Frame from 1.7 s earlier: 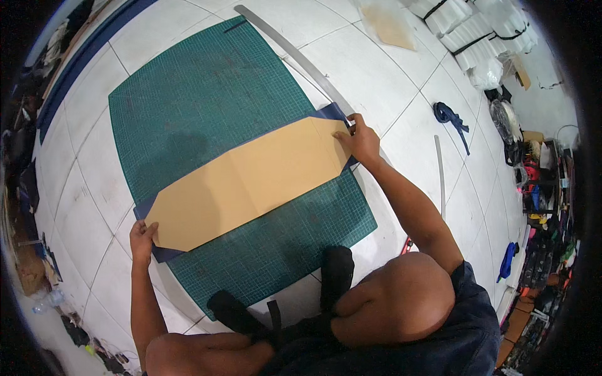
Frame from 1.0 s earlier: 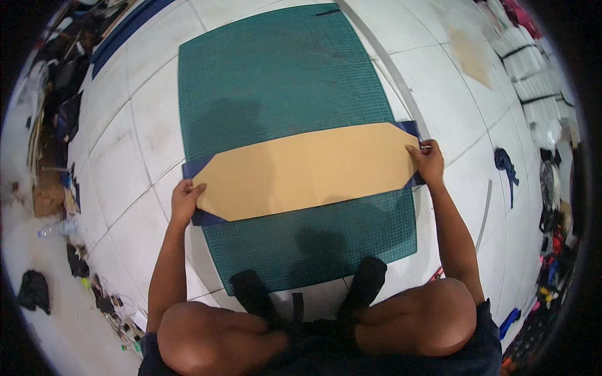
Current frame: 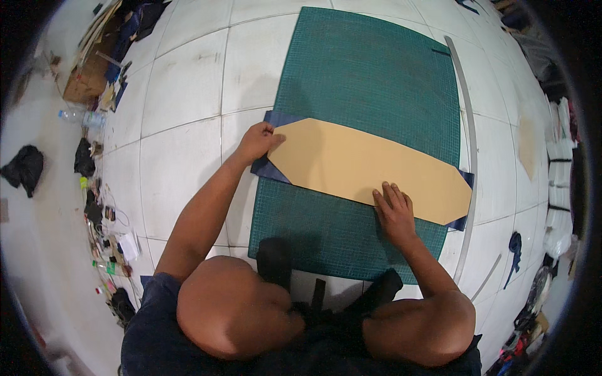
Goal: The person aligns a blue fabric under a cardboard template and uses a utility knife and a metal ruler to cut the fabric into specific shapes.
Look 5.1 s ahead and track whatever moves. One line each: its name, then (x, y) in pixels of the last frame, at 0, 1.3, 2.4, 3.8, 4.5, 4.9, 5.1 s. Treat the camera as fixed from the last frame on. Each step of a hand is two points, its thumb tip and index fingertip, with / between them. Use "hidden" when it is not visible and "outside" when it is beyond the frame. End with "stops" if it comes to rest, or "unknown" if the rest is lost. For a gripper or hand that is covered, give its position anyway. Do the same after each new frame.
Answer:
left hand: (281, 137)/(275, 136) (283, 142)/(271, 142) (305, 191)/(311, 167) (351, 205)/(370, 189) (362, 204)/(371, 183) (374, 148)/(375, 127) (372, 151)/(374, 135)
right hand: (377, 210)/(377, 191) (386, 204)/(384, 189) (378, 209)/(381, 193) (432, 196)/(446, 183) (378, 215)/(381, 204) (378, 211)/(380, 206) (372, 212)/(373, 205)

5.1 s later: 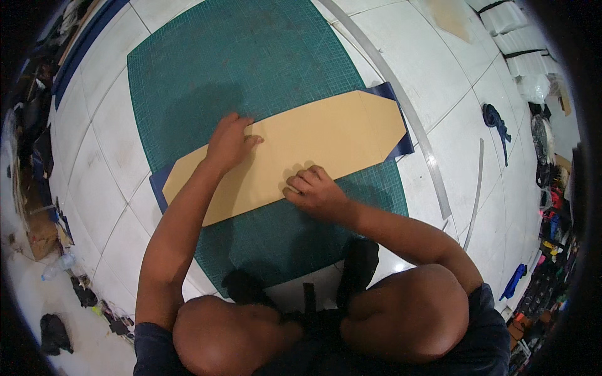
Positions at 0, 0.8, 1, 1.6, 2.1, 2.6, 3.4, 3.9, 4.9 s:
long tan cardboard template: (284, 152) (283, 157) (278, 158) (270, 158) stops
folded blue fabric: (382, 91) (384, 93) (384, 92) (172, 212) stops
left hand: (258, 139)/(252, 121) (267, 140)/(263, 122) (231, 158)/(219, 138) (219, 185)/(213, 162) (251, 197)/(258, 179) (254, 201)/(259, 185) (185, 263)/(176, 257) (231, 329)/(215, 330) (116, 261)/(113, 270)
right hand: (297, 199)/(293, 190) (297, 197)/(289, 186) (302, 196)/(293, 186) (298, 195)/(290, 183) (378, 182)/(386, 163) (427, 247)/(432, 247) (434, 108)/(432, 95) (303, 99)/(293, 87) (138, 165)/(138, 151)

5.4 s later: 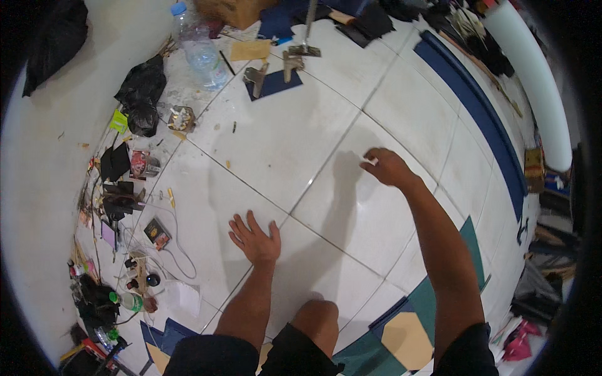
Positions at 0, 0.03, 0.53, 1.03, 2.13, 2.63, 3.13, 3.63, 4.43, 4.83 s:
folded blue fabric: (388, 318) (388, 318) (388, 318) (388, 318) (388, 318) (388, 318) (388, 318) (388, 318) (432, 346) (431, 344)
large metal bulldog clip: (292, 64) (292, 64) (293, 67) (267, 97) outside outside outside outside outside (384, 370)
large metal bulldog clip: (256, 77) (256, 77) (256, 77) (253, 80) (427, 374) (441, 361) (416, 374) outside outside outside
left hand: (270, 223)/(247, 212) (272, 225)/(248, 214) (283, 237)/(260, 224) (280, 234)/(256, 222) (201, 258)/(182, 240) (185, 327)/(171, 318) (191, 317)/(180, 306) (400, 322)/(413, 306) (388, 347)/(401, 345) (390, 345)/(400, 343)
right hand: (362, 165)/(367, 157) (353, 152)/(359, 144) (297, 60)/(304, 55) (252, 86)/(254, 74) outside/(433, 375) (442, 367)/(443, 368) outside outside outside (377, 370)/(373, 366)

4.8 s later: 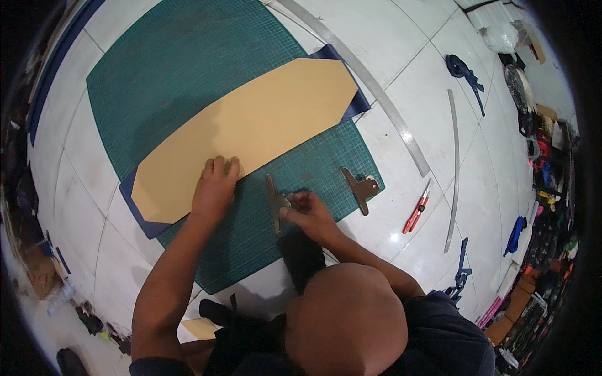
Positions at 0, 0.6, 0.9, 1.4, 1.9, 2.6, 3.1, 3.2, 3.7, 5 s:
long tan cardboard template: (243, 132) (239, 135) (241, 134) (237, 134) (240, 137) (242, 145) (237, 147) (237, 147) (237, 145) (239, 138)
large metal bulldog clip: (278, 202) (256, 199) (263, 162) (251, 170) stops
large metal bulldog clip: (360, 189) (360, 189) (360, 189) (360, 189) (362, 184) (195, 80) (193, 97) (203, 105) (222, 104) (155, 150)
left hand: (226, 182)/(232, 159) (227, 185)/(233, 159) (226, 186)/(230, 157) (231, 189)/(228, 158) (206, 137)/(193, 118) (210, 140)/(199, 123) (209, 140)/(199, 123) (209, 141)/(199, 123) (204, 138)/(184, 110) (175, 155)/(165, 144)
right hand: (284, 209)/(293, 200) (275, 199)/(275, 206) (275, 172)/(271, 180) (269, 190)/(275, 190) (371, 183)/(376, 175) (194, 43)/(205, 61) (185, 61)/(203, 73) (189, 67)/(208, 78) (194, 82)/(213, 86) (347, 107)/(365, 100)

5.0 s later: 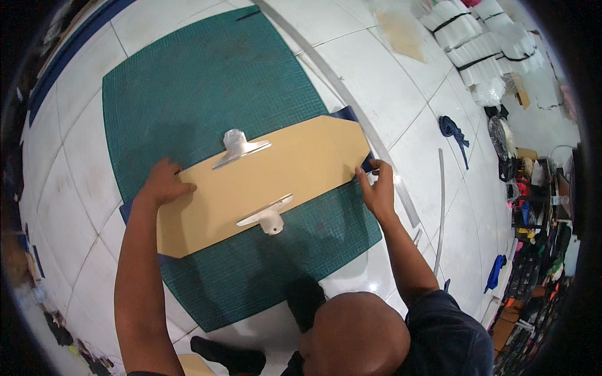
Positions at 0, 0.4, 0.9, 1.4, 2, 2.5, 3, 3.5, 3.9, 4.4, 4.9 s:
long tan cardboard template: (260, 182) (260, 179) (204, 189) (212, 181) (204, 198) (210, 194) stops
folded blue fabric: (345, 114) (351, 118) (300, 168) (304, 172) (304, 172) (309, 166) stops
shorter steel ruler: (442, 212) (442, 212) (442, 212) (446, 225) (390, 166) (292, 158) (306, 167) (296, 154) (302, 153) (306, 153) (307, 154)
left hand: (191, 187)/(181, 173) (183, 186)/(176, 174) (145, 215)/(142, 206) (192, 181)/(179, 156) (293, 173)/(285, 135) (294, 177)/(273, 142) (299, 183)/(276, 137) (292, 185)/(272, 139) (296, 184)/(273, 135) (298, 181)/(276, 131) (297, 181)/(275, 129)
right hand: (362, 166)/(377, 161) (349, 150)/(363, 151) (395, 190)/(402, 186) (430, 265)/(432, 267) (386, 259)/(384, 259) (335, 237)/(339, 232) (315, 172)/(284, 130) (320, 179)/(286, 130) (319, 179)/(286, 128) (316, 178)/(285, 128) (313, 178)/(284, 127)

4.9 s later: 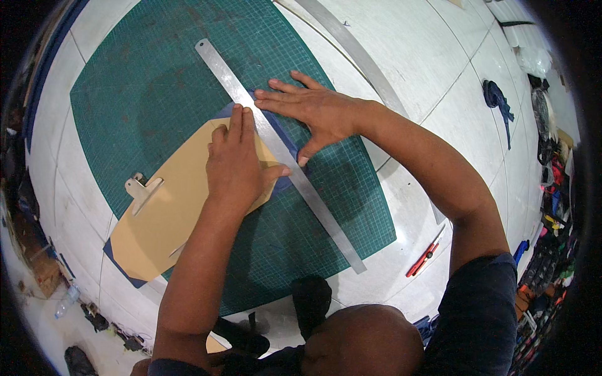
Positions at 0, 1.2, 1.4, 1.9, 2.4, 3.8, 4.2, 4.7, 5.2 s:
right hand: (305, 167)/(257, 103) (304, 170)/(255, 104) (304, 170)/(255, 106) (299, 170)/(267, 107) (314, 225)/(318, 201) (303, 161)/(262, 108) (300, 159)/(262, 109) stops

